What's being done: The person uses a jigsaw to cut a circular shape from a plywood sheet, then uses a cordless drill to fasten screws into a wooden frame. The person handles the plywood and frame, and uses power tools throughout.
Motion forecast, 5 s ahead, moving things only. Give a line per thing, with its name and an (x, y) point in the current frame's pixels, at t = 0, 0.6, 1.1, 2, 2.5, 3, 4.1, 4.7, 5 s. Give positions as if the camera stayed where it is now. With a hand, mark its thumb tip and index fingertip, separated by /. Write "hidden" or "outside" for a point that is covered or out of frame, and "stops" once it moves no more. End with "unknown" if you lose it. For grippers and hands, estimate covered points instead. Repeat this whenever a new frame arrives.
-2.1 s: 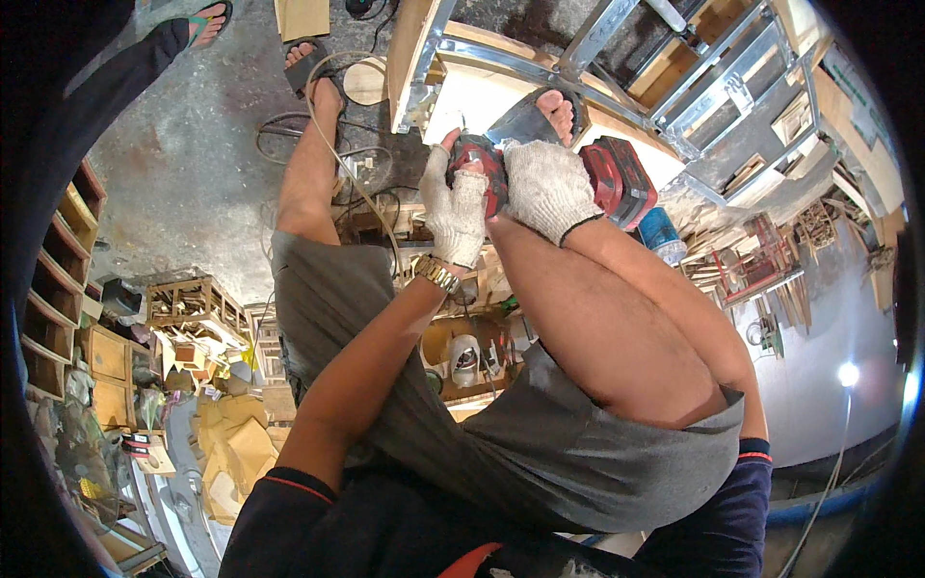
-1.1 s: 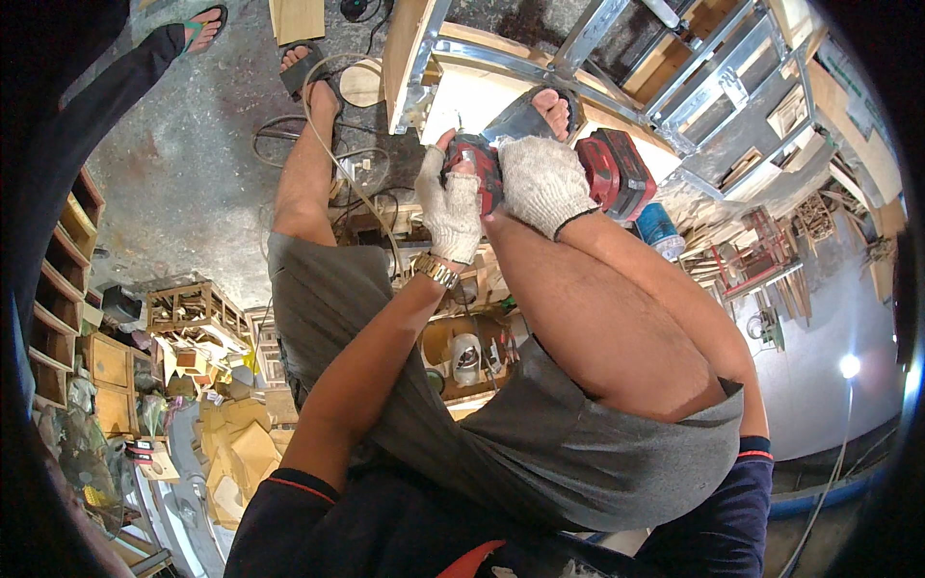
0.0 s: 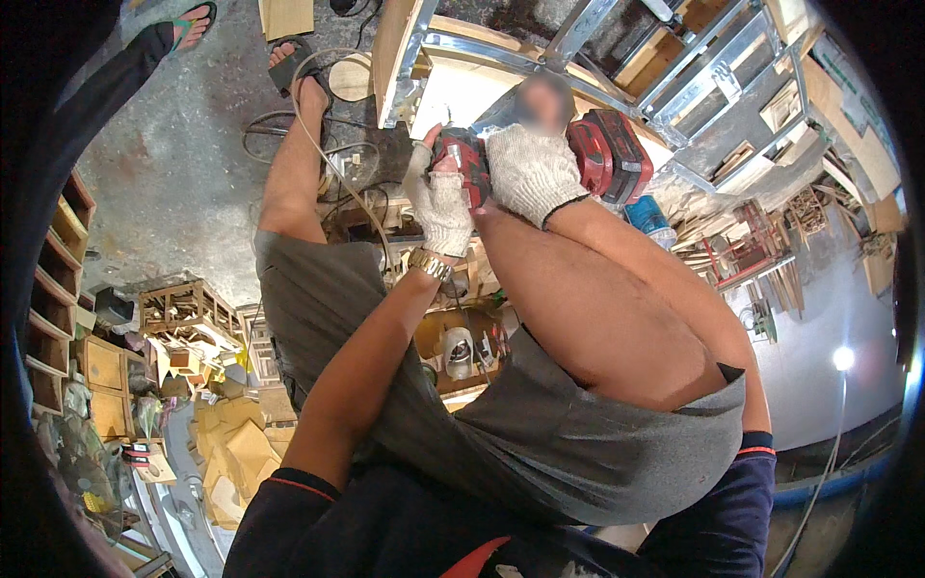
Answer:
right hand: (495, 167)/(503, 158) (498, 169)/(504, 159) (496, 163)/(502, 158) (501, 165)/(506, 155) (499, 154)/(503, 149) (492, 146)/(497, 141) (514, 164)/(492, 131) (505, 156)/(509, 150) (505, 153)/(508, 142)

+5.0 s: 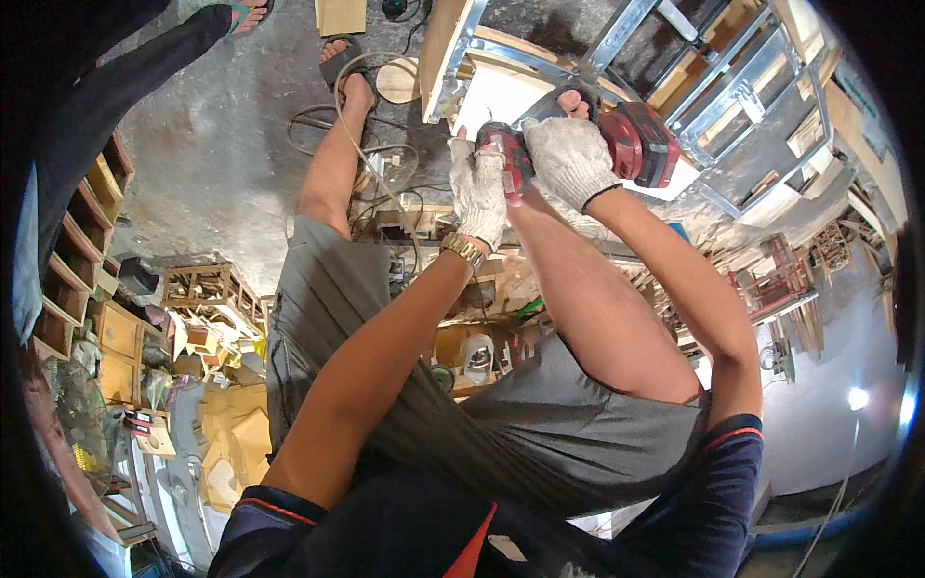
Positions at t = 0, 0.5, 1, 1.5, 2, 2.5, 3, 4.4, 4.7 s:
red and black cordless drill: (516, 156) (516, 165) (597, 141) (591, 157) (537, 175) (555, 164) (550, 168) (537, 175) (536, 177)
left hand: (489, 141)/(464, 123) (495, 155)/(471, 131) (468, 132)/(458, 130) (471, 115)/(461, 110) (463, 94)/(478, 112) (440, 98)/(439, 89) (449, 115)/(444, 101) (451, 102)/(441, 91) (446, 103)/(441, 90)
right hand: (539, 153)/(542, 144) (539, 160)/(541, 149) (574, 161)/(587, 139) (498, 151)/(505, 122) (539, 183)/(549, 154) (552, 181)/(564, 155) (552, 176)/(559, 152) (546, 182)/(549, 153) (545, 185)/(549, 155)

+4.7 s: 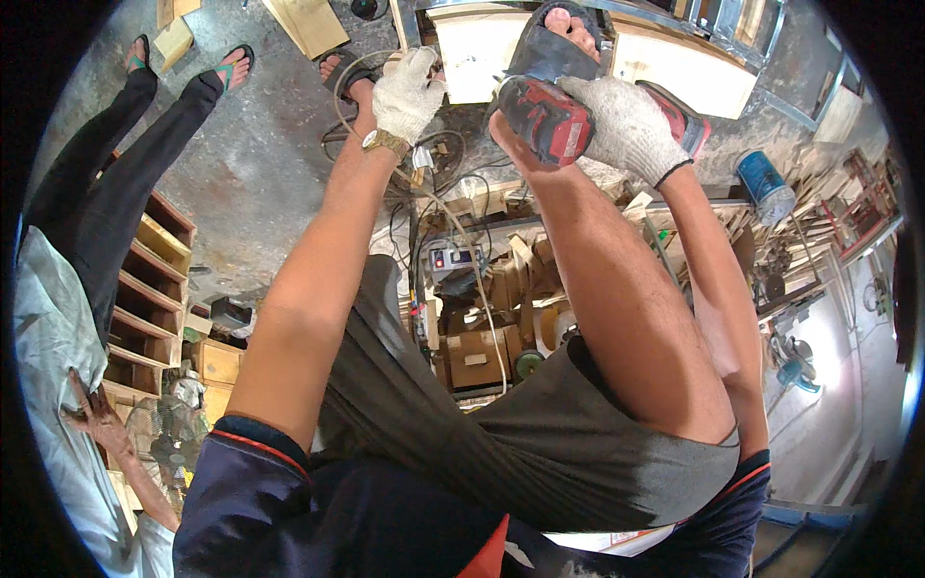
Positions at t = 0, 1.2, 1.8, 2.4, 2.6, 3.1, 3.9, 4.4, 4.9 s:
red and black cordless drill: (559, 120) (556, 119) (553, 118) (545, 119) (542, 120) (543, 125) (537, 125) (560, 120) (493, 110)
left hand: (442, 76)/(431, 65) (421, 74)/(412, 63) (432, 56)/(440, 59) (434, 43)/(448, 45) (444, 46)/(456, 45) (445, 50)/(446, 54) (376, 91)/(376, 105) (372, 169)/(363, 165) (361, 153)/(352, 151)

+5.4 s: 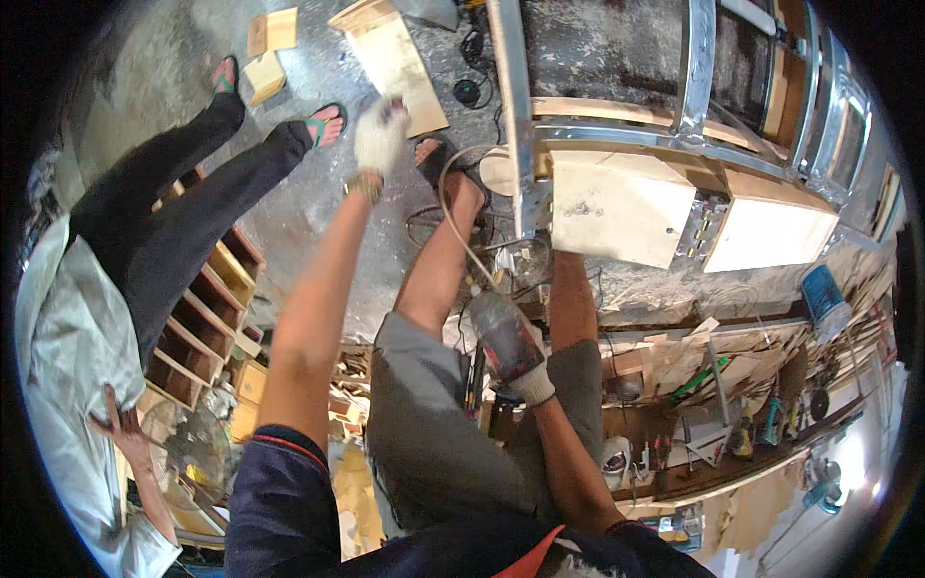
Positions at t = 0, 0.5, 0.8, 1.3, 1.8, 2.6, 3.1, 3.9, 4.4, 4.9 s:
red and black cordless drill: (506, 335) (494, 348) (496, 337) (503, 325) (498, 329) (497, 320) (548, 348) (617, 387) (592, 358) (608, 383)
small dark screw: hidden hidden hidden hidden hidden hidden (511, 274) (595, 317) (584, 312) (574, 310)
left hand: (401, 108)/(391, 102) (416, 20)/(406, 16) (416, 39)/(406, 36) (433, 64)/(422, 63) (426, 61)/(416, 61) (395, 91)/(390, 100) (506, 273)/(512, 259) (590, 293)/(594, 297) (587, 294)/(585, 288) (573, 298)/(576, 289)
right hand: (501, 329)/(492, 317) (488, 362)/(496, 316) (493, 352)/(499, 314) (490, 341)/(508, 312) (489, 348)/(504, 312) (515, 314)/(499, 296) (568, 325)/(549, 308) (645, 364)/(623, 359) (599, 356)/(595, 331) (642, 381)/(621, 352)

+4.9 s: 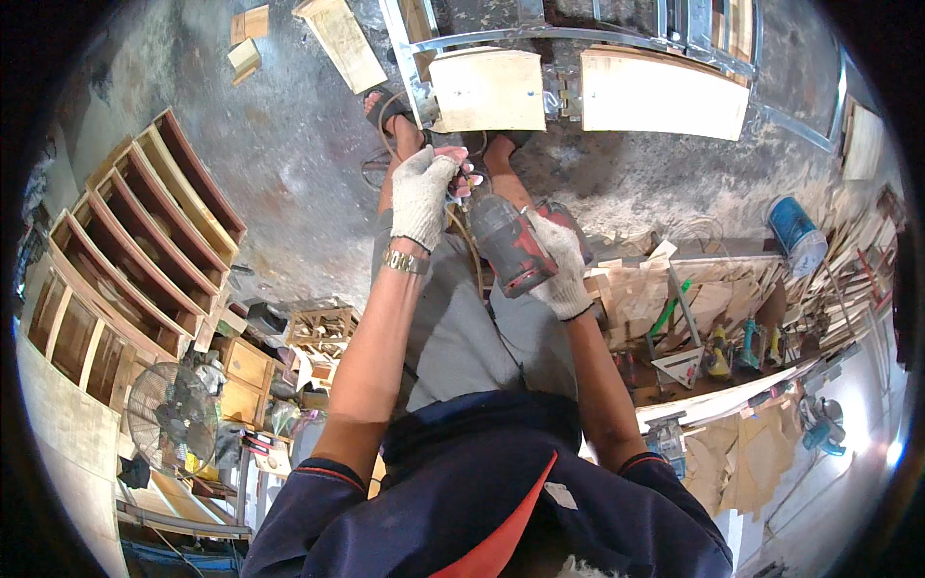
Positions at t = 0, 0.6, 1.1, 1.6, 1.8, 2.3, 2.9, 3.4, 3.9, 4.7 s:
red and black cordless drill: (515, 243) (528, 161) (546, 168) (491, 150) (469, 146) (460, 150) (486, 160) stops
left hand: (455, 155)/(461, 152) (481, 104)/(494, 105) (466, 115)/(487, 120) (448, 122)/(455, 128) (429, 115)/(439, 124) (423, 120)/(426, 131) (439, 128)/(439, 134) (448, 131)/(449, 139) (446, 131)/(447, 140) (445, 132)/(440, 134)
right hand: (546, 236)/(523, 215) (506, 181)/(523, 152) (498, 175)/(521, 150) (498, 149)/(500, 149) (487, 147)/(489, 149) (480, 151)/(483, 156) (491, 153)/(494, 155) stops

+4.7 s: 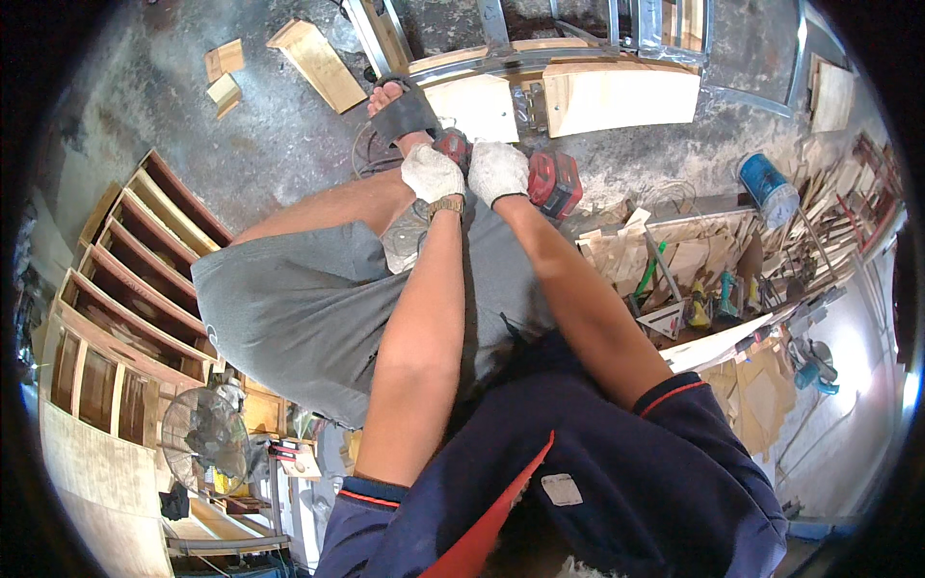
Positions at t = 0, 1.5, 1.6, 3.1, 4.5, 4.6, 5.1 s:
red and black cordless drill: (465, 156) (522, 133) (530, 128) (288, 152) hidden hidden hidden
left hand: (433, 149)/(429, 151) (442, 154)/(452, 153) (437, 159)/(449, 157) (280, 167)/(276, 170) (535, 81)/(527, 70) (553, 67)/(538, 52) (689, 34)/(668, 17)
right hand: (477, 162)/(480, 160) (486, 167)/(501, 155) (487, 166)/(502, 155) (424, 274)/(430, 256) (586, 320)/(592, 309) (608, 342)/(616, 335) (611, 408)/(604, 395)

